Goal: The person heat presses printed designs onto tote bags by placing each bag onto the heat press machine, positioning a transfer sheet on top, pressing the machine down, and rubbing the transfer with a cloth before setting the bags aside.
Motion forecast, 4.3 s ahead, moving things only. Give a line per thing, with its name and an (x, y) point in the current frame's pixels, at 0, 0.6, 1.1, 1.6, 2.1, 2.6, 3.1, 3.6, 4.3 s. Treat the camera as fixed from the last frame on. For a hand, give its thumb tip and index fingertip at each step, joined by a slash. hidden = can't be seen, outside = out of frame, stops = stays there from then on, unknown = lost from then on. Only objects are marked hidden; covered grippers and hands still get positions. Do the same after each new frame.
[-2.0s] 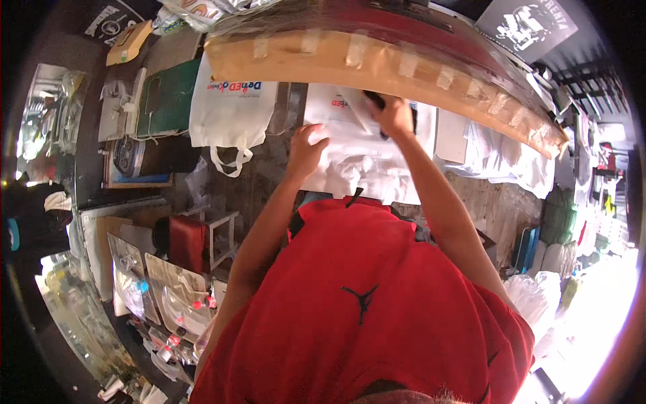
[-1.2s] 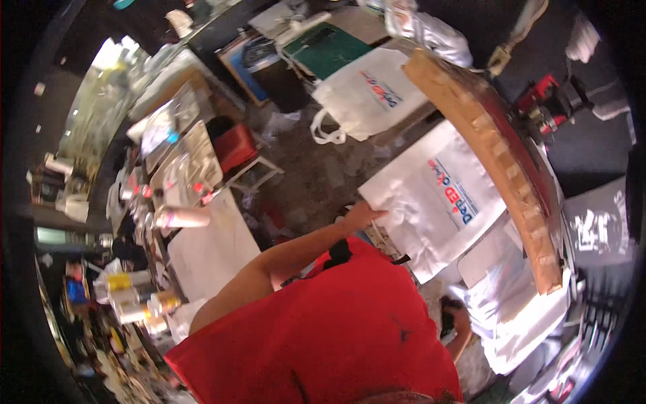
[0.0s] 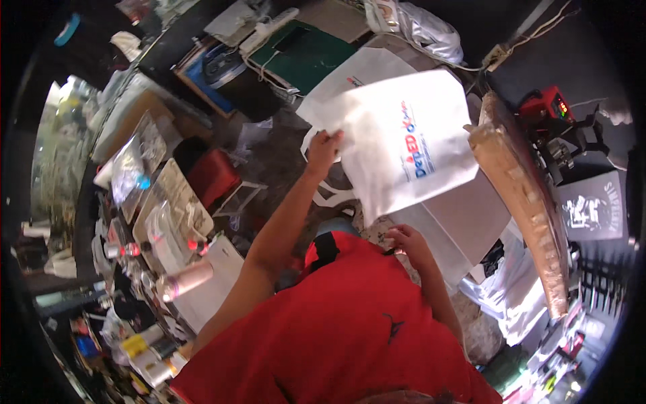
white tote bag with printed logo: (404, 139) (366, 102) (341, 114) (374, 127) stops
white tote bag: hidden hidden hidden hidden (535, 303) (540, 312) (479, 309) (468, 251) (446, 216)
left hand: (341, 133)/(342, 137) (315, 120)/(314, 125) (303, 113)/(303, 120) (330, 193)/(323, 195) (347, 240)/(340, 238) (432, 284)/(427, 276) (452, 296)/(451, 281) (430, 221)/(428, 220) (410, 180)/(404, 176)
right hand: (393, 231)/(390, 229) (393, 235)/(394, 234) (469, 271)/(464, 274) (509, 319)/(514, 319) (512, 290)/(518, 288) (520, 318)/(520, 313) (440, 320)/(439, 315) (466, 293)/(467, 290) (456, 262)/(464, 266)

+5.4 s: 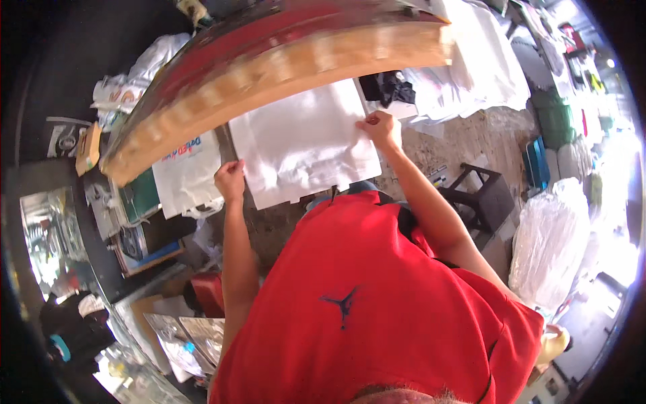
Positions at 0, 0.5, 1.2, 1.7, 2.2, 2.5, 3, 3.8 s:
white tote bag: (303, 139) (313, 127) (296, 122) (296, 122) (296, 122) (296, 122) (300, 134) (299, 131)
logo transfer sheet: hidden hidden (439, 64) (367, 115) (340, 169) (298, 134) (292, 104) (294, 101)
left hand: (240, 160)/(237, 163) (229, 164)/(229, 165) (239, 136)/(230, 136) (363, 127)/(368, 110) (309, 181)/(312, 176) (267, 159)/(266, 162) (247, 171)/(243, 175) (245, 169)/(244, 170)
right hand: (357, 124)/(366, 122) (423, 87)/(437, 84) (447, 77)/(449, 79) (376, 139)/(403, 117) (381, 169)/(380, 159) (344, 124)/(350, 122) (326, 88)/(330, 83) (329, 88)/(334, 83)

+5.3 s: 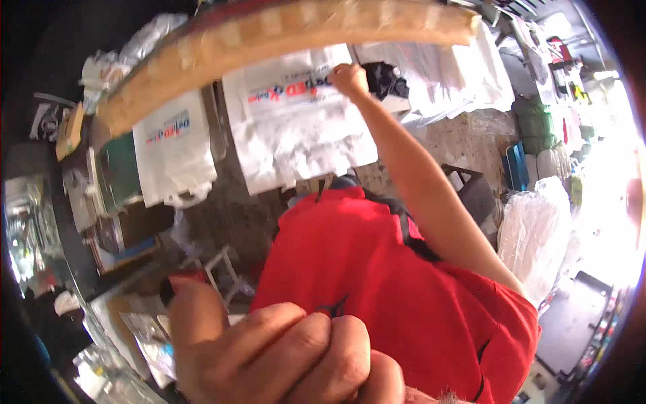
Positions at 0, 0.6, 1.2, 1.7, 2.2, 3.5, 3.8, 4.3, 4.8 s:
white tote bag: (300, 116) (300, 116) (288, 109) (301, 113) stops
left hand: (387, 343)/(390, 323) (232, 126)/(217, 127) (230, 145)/(226, 151) (290, 123)/(277, 101) (310, 124)/(292, 98) stops
right hand: (327, 76)/(332, 72) (323, 71)/(326, 69) (308, 89)/(319, 70) (318, 84)/(325, 68) (342, 91)/(339, 83) (337, 103)/(340, 86) (329, 121)/(339, 95) stops

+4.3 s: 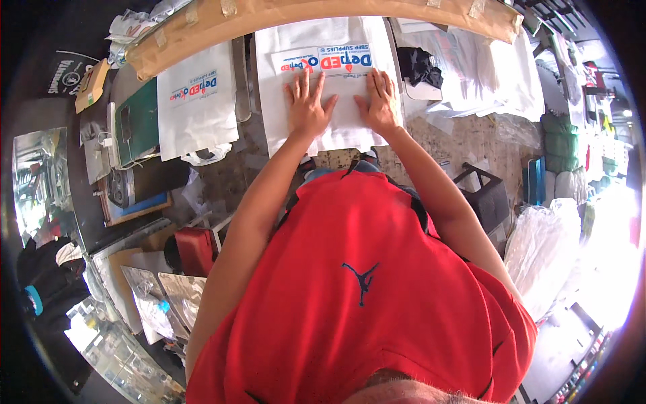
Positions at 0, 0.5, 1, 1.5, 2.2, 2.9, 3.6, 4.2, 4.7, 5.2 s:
red heat press platen with handle: (318, 6) (318, 6) (318, 6) (318, 6) (318, 6) outside (338, 19) (315, 54) (321, 55) (335, 50)
left hand: (336, 97)/(323, 72) (336, 97)/(323, 72) (334, 98)/(322, 73) (333, 96)/(322, 72) (332, 97)/(321, 73) (331, 97)/(322, 73) (345, 113)/(335, 86) (363, 118)/(356, 77) (349, 108)/(339, 84) (347, 104)/(340, 95)
right hand: (358, 97)/(371, 73) (359, 96)/(371, 72) (390, 150)/(385, 122) (425, 73)/(426, 15) (404, 50)/(424, 6) (396, 46)/(438, 15) (372, 26)/(438, 11) (339, 120)/(339, 108) (418, 56)/(421, 45) (409, 74)/(418, 60)

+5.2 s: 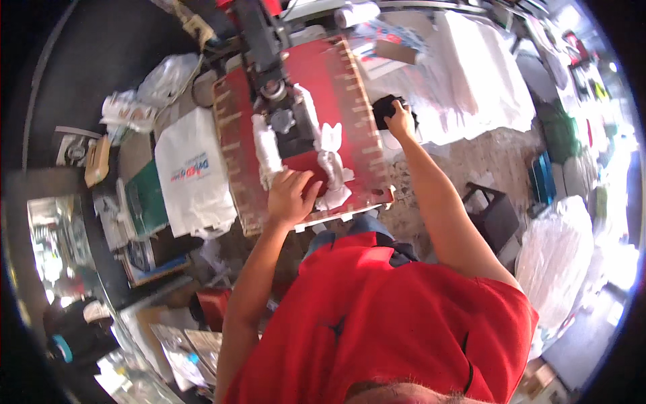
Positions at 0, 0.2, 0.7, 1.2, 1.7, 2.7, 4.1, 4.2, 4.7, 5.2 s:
black cloth: (390, 110) (421, 120) (419, 334) (340, 259) (360, 279) (302, 253) (362, 286) (529, 348) (456, 225) (447, 245)
red heat press platen with handle: (298, 131) (304, 131) (302, 164) (302, 164) (302, 164) (290, 146) (323, 151) (307, 157) (251, 118) (251, 118)
left hand: (320, 182)/(312, 175) (319, 180)/(312, 174) (369, 193)/(360, 151) (318, 171)/(306, 165) (310, 167)/(317, 170) (307, 174)/(300, 143) (207, 167)/(214, 156) (189, 202)/(200, 196) (313, 242)/(313, 235) (322, 223)/(321, 197)
right hand: (388, 119)/(394, 102) (416, 121)/(419, 107) (399, 163)/(378, 137) (332, 191)/(332, 159) (345, 185)/(327, 167) (305, 192)/(311, 154) (314, 254)/(311, 194) (401, 167)/(413, 123) (412, 168)/(414, 163) (394, 184)/(396, 177)

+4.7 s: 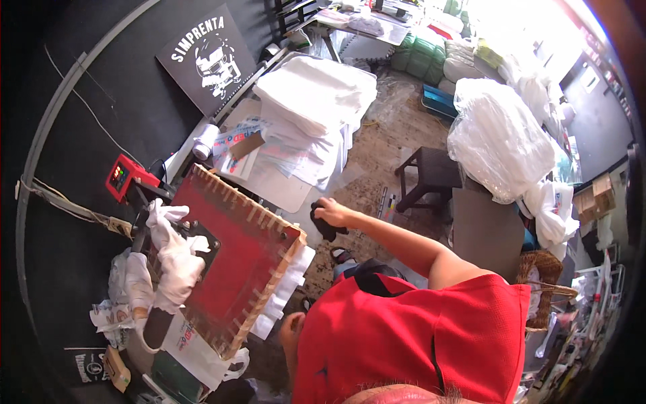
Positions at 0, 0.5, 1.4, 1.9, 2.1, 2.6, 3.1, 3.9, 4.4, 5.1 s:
white tote bag: (285, 291) (285, 291) (285, 291) (285, 291) (285, 291) (285, 291) (285, 291) (285, 291) (285, 291) (245, 279)
black cloth: (327, 220) (323, 239) (229, 290) (219, 281) (224, 281) (222, 285) (220, 289) (230, 265) (218, 281) (228, 237)
logo transfer sheet: hidden hidden (222, 278) (222, 278) (222, 278) (222, 278) (222, 278) (222, 278) (222, 278) (223, 265)
left hand: (303, 320)/(299, 315) (297, 301)/(279, 286) (304, 292)/(284, 279) (301, 300)/(279, 290) (299, 305)/(278, 294) (287, 311)/(270, 300) (279, 308)/(264, 299) (265, 316)/(255, 311) (241, 298)/(233, 296) (240, 320)/(231, 318)
right hand: (315, 212)/(318, 207) (308, 234)/(310, 228) (225, 290)/(213, 283) (218, 287)/(207, 283) (225, 289)/(215, 286) (237, 243)/(239, 240) (225, 286)/(214, 283) (233, 273)/(227, 270) (227, 290)/(217, 284) (229, 241)/(227, 235)

